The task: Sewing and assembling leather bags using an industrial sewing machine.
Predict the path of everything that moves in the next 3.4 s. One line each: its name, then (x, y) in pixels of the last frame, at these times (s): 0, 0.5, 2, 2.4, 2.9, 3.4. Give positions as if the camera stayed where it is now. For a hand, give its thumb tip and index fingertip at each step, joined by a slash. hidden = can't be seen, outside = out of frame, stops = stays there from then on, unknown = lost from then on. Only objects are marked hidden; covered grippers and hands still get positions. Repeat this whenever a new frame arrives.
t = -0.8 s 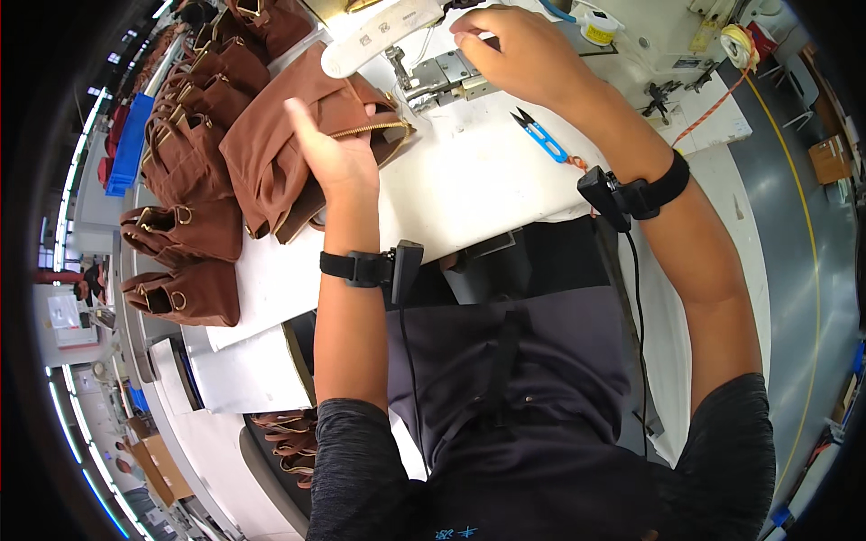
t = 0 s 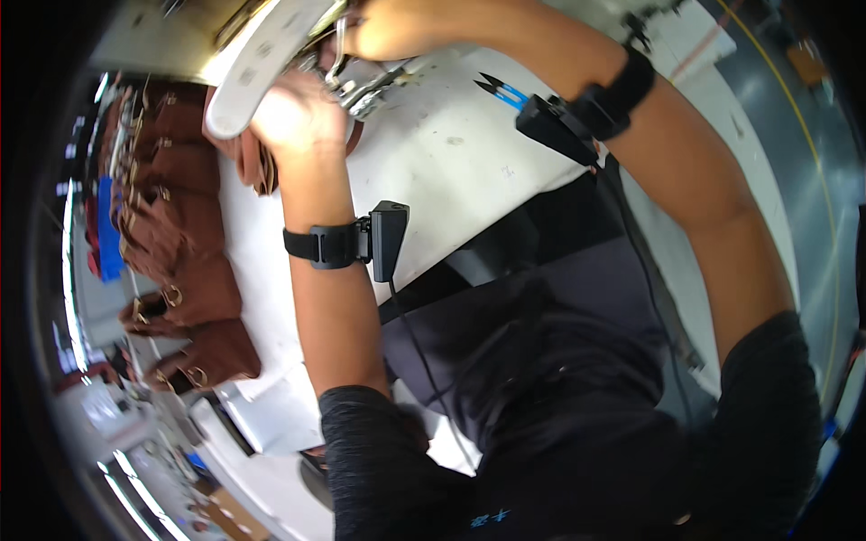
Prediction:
brown leather bag with gold zipper: (250, 146) (249, 141) (273, 89) (280, 90) (273, 90) (254, 94)
left hand: (236, 56)/(271, 24) (247, 48)/(277, 20) (289, 25)/(336, 6) (296, 14)/(328, 3) (292, 24)/(341, 6) (261, 47)/(309, 8)
right hand: (334, 43)/(340, 42) (338, 44)/(332, 39) (420, 16)/(410, 5) (439, 10)/outside (411, 34)/(398, 23) (391, 27)/(379, 13)

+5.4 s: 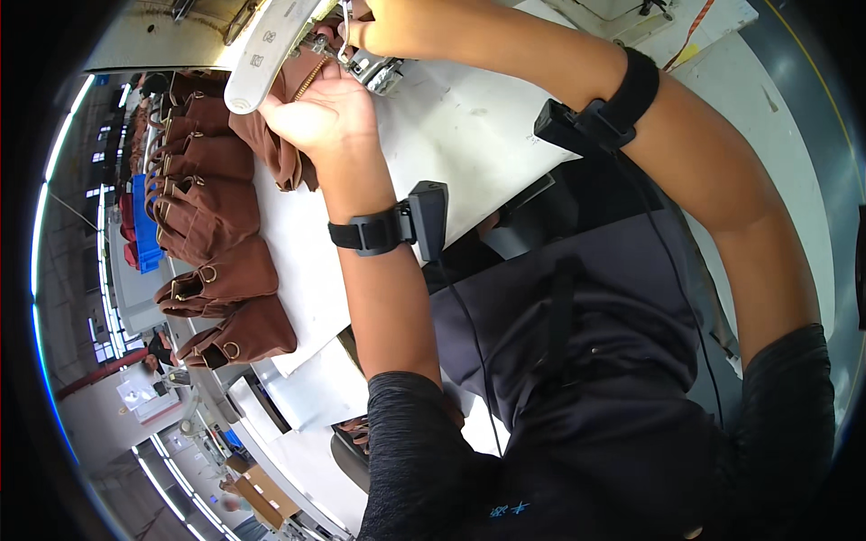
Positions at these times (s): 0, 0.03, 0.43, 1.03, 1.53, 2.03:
brown leather bag with gold zipper: (281, 135) (281, 138) (291, 118) (288, 142) (287, 130) (296, 116)
left hand: (243, 87)/(272, 38) (239, 95)/(270, 41) (252, 121)/(284, 62) (276, 131)/(300, 74) (327, 77)/(338, 35) (336, 70)/(349, 47)
right hand: (357, 38)/(376, 31) (358, 39)/(378, 32) (356, 39)/(375, 29) (367, 60)/(389, 42) (402, 27)/(410, 13) (364, 22)/(388, 11)

